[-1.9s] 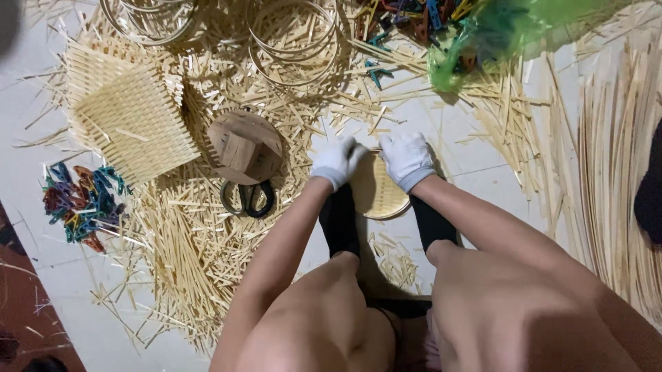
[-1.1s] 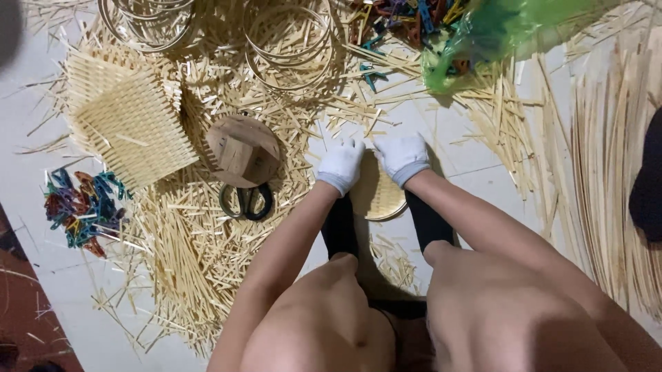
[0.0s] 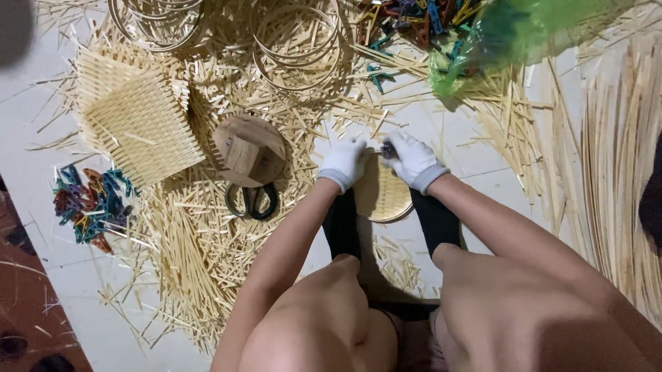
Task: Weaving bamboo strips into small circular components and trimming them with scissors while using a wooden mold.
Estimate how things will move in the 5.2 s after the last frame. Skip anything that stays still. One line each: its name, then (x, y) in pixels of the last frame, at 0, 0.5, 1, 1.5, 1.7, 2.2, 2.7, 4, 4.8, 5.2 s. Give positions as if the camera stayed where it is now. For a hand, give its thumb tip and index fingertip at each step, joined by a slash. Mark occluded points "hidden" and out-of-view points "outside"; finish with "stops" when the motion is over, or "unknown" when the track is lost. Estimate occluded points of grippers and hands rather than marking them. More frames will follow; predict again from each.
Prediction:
round woven bamboo tray: (383, 186) (384, 184) (586, 50) hidden hidden hidden hidden hidden hidden hidden
woven bamboo mat: (143, 130) (143, 130) (143, 130) (140, 131) (183, 95) (375, 127) (374, 162) stops
round wooden mold: (249, 151) (249, 151) (249, 151) (249, 151) (249, 151) (249, 151) (250, 151) (372, 168) stops
left hand: (365, 158)/(360, 151) (373, 154)/(375, 151) (207, 149)/(207, 144) (169, 161)/(176, 159) (211, 155)/(204, 150) (325, 175)/(323, 158) (276, 167)/(239, 134) (376, 191)/(360, 153) stops
right hand: (385, 161)/(388, 143) (398, 155)/(392, 150) (583, 89)/(574, 81) unknown

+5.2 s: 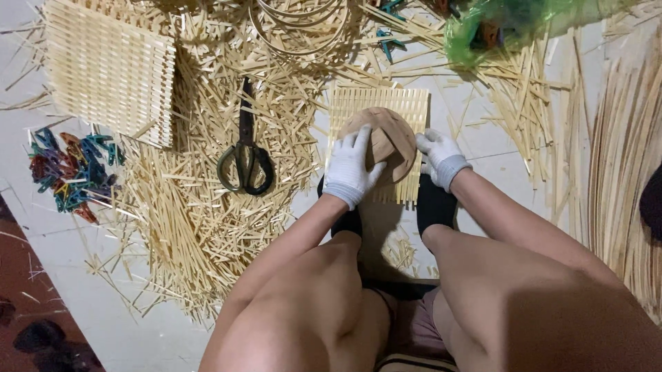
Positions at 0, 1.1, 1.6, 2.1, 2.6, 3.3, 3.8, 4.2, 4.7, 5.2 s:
woven bamboo mat: (376, 144) (373, 156) (377, 153) (382, 147) (357, 139) (375, 138) (374, 129) (375, 134) (377, 129) (373, 134)
round wooden mold: (378, 145) (366, 163) (366, 159) (370, 156) hidden hidden hidden hidden hidden hidden
bunch of loose bamboo strips: hidden (318, 135) (253, 125) (174, 155) (100, 203) hidden hidden hidden hidden hidden
left hand: (381, 166)/(366, 124) (322, 115)/(323, 114) (227, 116)/(231, 120) (181, 157)/(176, 155) (168, 201)/(126, 202) (361, 167)/(368, 142) (349, 176)/(366, 134) (352, 176)/(369, 137) (384, 181)/(375, 135) (384, 178)/(374, 138)
right hand: (417, 136)/(419, 134) (398, 152)/(393, 147) (397, 151)/(390, 144) (404, 148)/(396, 138) (381, 143)/(363, 140) (412, 162)/(382, 151) (398, 176)/(382, 134) (388, 185)/(383, 136) (389, 177)/(384, 138) (369, 143)/(372, 115)

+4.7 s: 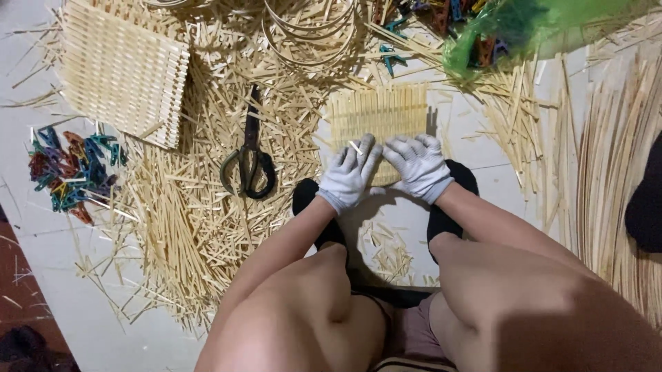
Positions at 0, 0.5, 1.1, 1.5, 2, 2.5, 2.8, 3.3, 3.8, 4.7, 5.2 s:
woven bamboo mat: (378, 137) (374, 142) (376, 153) (378, 155) (379, 160) (379, 143) (387, 140) (392, 137) (392, 127) stops
thin bamboo ring: hidden hidden (309, 11) (309, 11) (309, 11) (309, 11) (309, 11) outside (436, 85) (392, 143) (384, 135)
thin bamboo ring: hidden hidden hidden hidden hidden hidden hidden (276, 2) (328, 27) (242, 32) (242, 32)
left hand: (384, 188)/(376, 144) (384, 185)/(375, 146) (384, 190)/(377, 148) (356, 160)/(350, 140) (353, 164)/(348, 134) (354, 142)/(342, 127) (304, 48)/(307, 17) (272, 52)/(277, 44) (295, 103)/(299, 98) (342, 138)/(348, 104) (340, 136)/(333, 120)
right hand: (388, 185)/(384, 147) (371, 150)/(374, 124) (361, 132)/(360, 105) (396, 156)/(422, 139) (401, 159)/(407, 143) (393, 156)/(375, 145) (403, 155)/(382, 143) (402, 154)/(386, 139) (411, 100)/(402, 104) (435, 99)/(423, 94) (420, 121)/(423, 106)

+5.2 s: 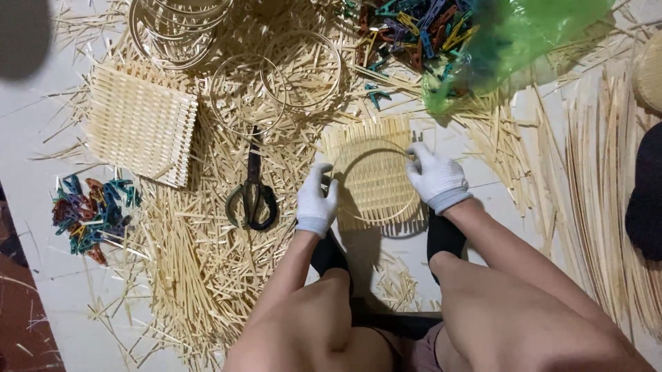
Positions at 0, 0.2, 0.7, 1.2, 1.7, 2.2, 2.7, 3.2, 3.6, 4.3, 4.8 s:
woven bamboo mat: (372, 173) (370, 177) (361, 177) (368, 202) (371, 210) (365, 214) (362, 221) (354, 212) (357, 204) (367, 215) (369, 211)
thin bamboo ring: (376, 180) (371, 178) (366, 173) (372, 175) (374, 193) (371, 196) (373, 207) (368, 200) (370, 195) (378, 203) (380, 195)
left hand: (336, 182)/(330, 167) (334, 178)/(327, 169) (333, 173)/(327, 165) (335, 172)/(328, 157) (340, 188)/(336, 173) (337, 193)/(335, 177) (354, 178)/(356, 167) (354, 171)/(358, 162) (355, 161)/(358, 156) (388, 230)/(394, 243) (359, 212)/(355, 219)
right hand: (409, 165)/(411, 151) (407, 162)/(407, 150) (397, 159)/(396, 141) (402, 161)/(403, 144) (407, 182)/(405, 165) (405, 186)/(404, 169) (385, 175)/(383, 166) (371, 161)/(376, 154) (369, 153)/(375, 159) (324, 194)/(339, 183) (361, 151)/(373, 159)

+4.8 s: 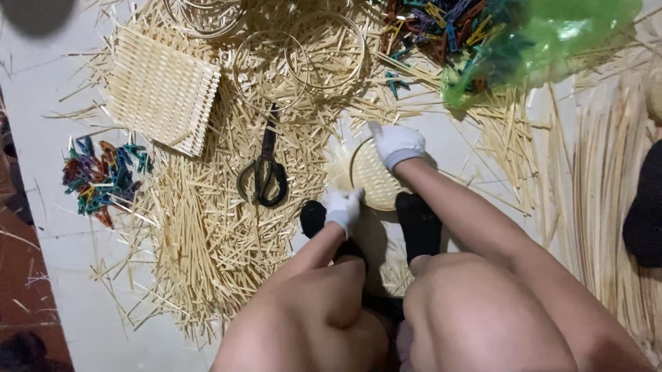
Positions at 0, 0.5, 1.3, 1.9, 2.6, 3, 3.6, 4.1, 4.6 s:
woven bamboo mat: (381, 174) (385, 186) (379, 193) (377, 191) (381, 196) (381, 198) (398, 167) (393, 176) (395, 168)
thin bamboo ring: (386, 174) (384, 188) (379, 191) (377, 190) (381, 196) (381, 198) (398, 167) (393, 176) (395, 168)
left hand: (363, 191)/(357, 200) (365, 164)/(357, 162) (362, 159)/(362, 153) (345, 171)/(345, 163) (346, 178)/(349, 171) (350, 177)/(353, 173) (351, 171)/(343, 160) (365, 181)/(359, 164) (364, 176)/(357, 157)
right hand: (371, 128)/(381, 140) (407, 168)/(409, 162) (367, 152)/(373, 151) (370, 146)/(375, 149) (396, 157)/(398, 150) (416, 182)/(417, 179) (434, 166)/(434, 159) (427, 164)/(427, 160) (438, 159)/(433, 153)

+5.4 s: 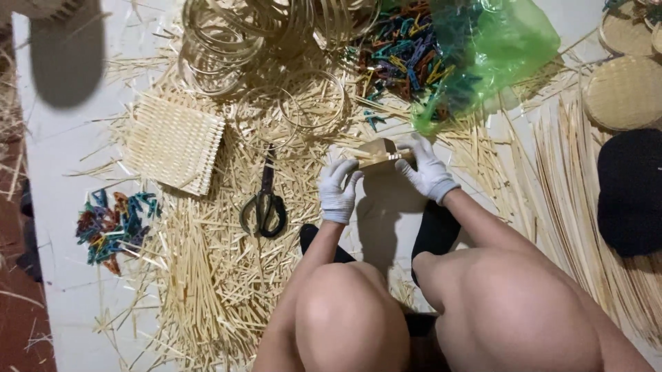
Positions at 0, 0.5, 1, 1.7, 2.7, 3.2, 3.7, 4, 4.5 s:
woven bamboo mat: (379, 162) (380, 175) (380, 177) (388, 179) (389, 157) (389, 157) (389, 157) (399, 164) (386, 144)
round wooden mold: (379, 150) (377, 164) (379, 172) (387, 176) (387, 154) (387, 154) (387, 154) (397, 161) (384, 140)
black scissors: (265, 196) (265, 196) (265, 196) (265, 196) (278, 188) (269, 232) (164, 253) (269, 218) (357, 212)
thin bamboo ring: (379, 162) (380, 175) (380, 176) (388, 179) (389, 157) (389, 157) (389, 157) (399, 164) (386, 144)
left hand: (361, 172)/(355, 160) (360, 182)/(356, 175) (343, 229)/(343, 220) (345, 235)/(346, 225) (284, 215)/(266, 206) (283, 244)/(280, 245) (221, 252)/(216, 258) (311, 232)/(313, 237) (381, 231)/(369, 233)
right hand: (396, 162)/(400, 144) (396, 175)/(403, 164) (385, 187)/(394, 155) (371, 184)/(378, 148) (413, 177)/(423, 155) (508, 349)/(499, 304) (452, 193)/(432, 172) (432, 174)/(426, 170) (393, 163)/(390, 142)

